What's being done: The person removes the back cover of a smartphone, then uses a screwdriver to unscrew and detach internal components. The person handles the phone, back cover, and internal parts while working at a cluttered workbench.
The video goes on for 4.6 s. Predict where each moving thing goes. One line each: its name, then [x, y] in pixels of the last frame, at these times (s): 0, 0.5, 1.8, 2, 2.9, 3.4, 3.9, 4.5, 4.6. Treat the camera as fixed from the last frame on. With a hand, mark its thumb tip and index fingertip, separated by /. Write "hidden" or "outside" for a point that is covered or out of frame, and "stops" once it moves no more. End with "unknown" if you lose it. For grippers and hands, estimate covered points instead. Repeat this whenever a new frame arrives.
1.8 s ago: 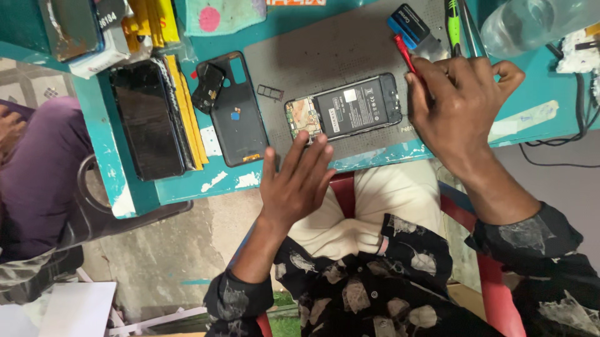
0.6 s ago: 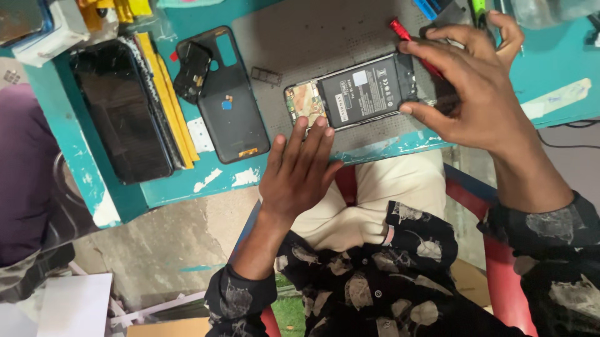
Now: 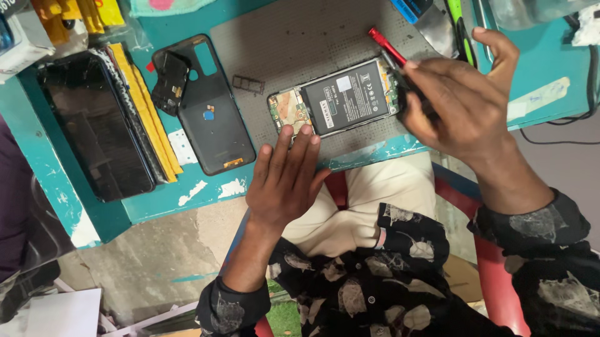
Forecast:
black plastic speaker cover: [402, 81] [410, 43] [203, 72] stops
red screwdriver: [390, 49] [390, 49] [390, 49] [390, 49] [408, 33] [430, 31] stops
right hand: [405, 95]/[406, 68] [438, 69]/[438, 64] [394, 54]/[390, 40] [434, 69]/[425, 57] [439, 70]/[432, 58] [443, 68]/[445, 51] [477, 53]/[475, 35] [512, 61]/[503, 40] [510, 56]/[507, 40]

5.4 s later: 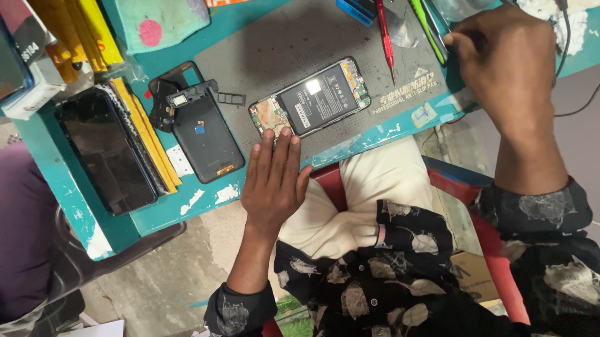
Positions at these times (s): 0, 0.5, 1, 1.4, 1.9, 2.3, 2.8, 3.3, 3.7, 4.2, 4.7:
silver metal tweezers: [436, 21] [452, 16] [473, 6] [403, 54] [384, 68] [435, 71] [468, 60] [410, 116] [407, 130] [398, 134] [390, 133]
right hand: [458, 42]/[465, 36] [486, 41]/[481, 31] [525, 42]/[528, 24] [469, 74]/[476, 71] [404, 88]/[411, 70] [423, 88]/[417, 83] [407, 70]/[414, 61] [387, 109]/[390, 95] [393, 122]/[396, 112] [383, 122]/[384, 115] [376, 127]/[376, 119]

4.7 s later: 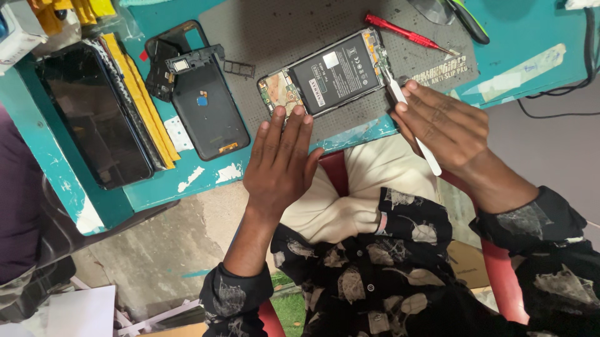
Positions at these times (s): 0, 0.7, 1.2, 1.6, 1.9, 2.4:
silver metal tweezers: [412, 122] [417, 120] [418, 119] [412, 113] [420, 116] [467, 81]
left hand: [320, 146]/[307, 117] [326, 142]/[313, 115] [360, 76]/[372, 42] [358, 77]/[372, 42] [360, 77]/[371, 44] [373, 103]/[364, 52]
right hand: [396, 114]/[398, 105] [396, 106]/[400, 99] [396, 104]/[404, 94] [392, 104]/[398, 95] [400, 113]/[405, 100] [462, 74]/[487, 69]

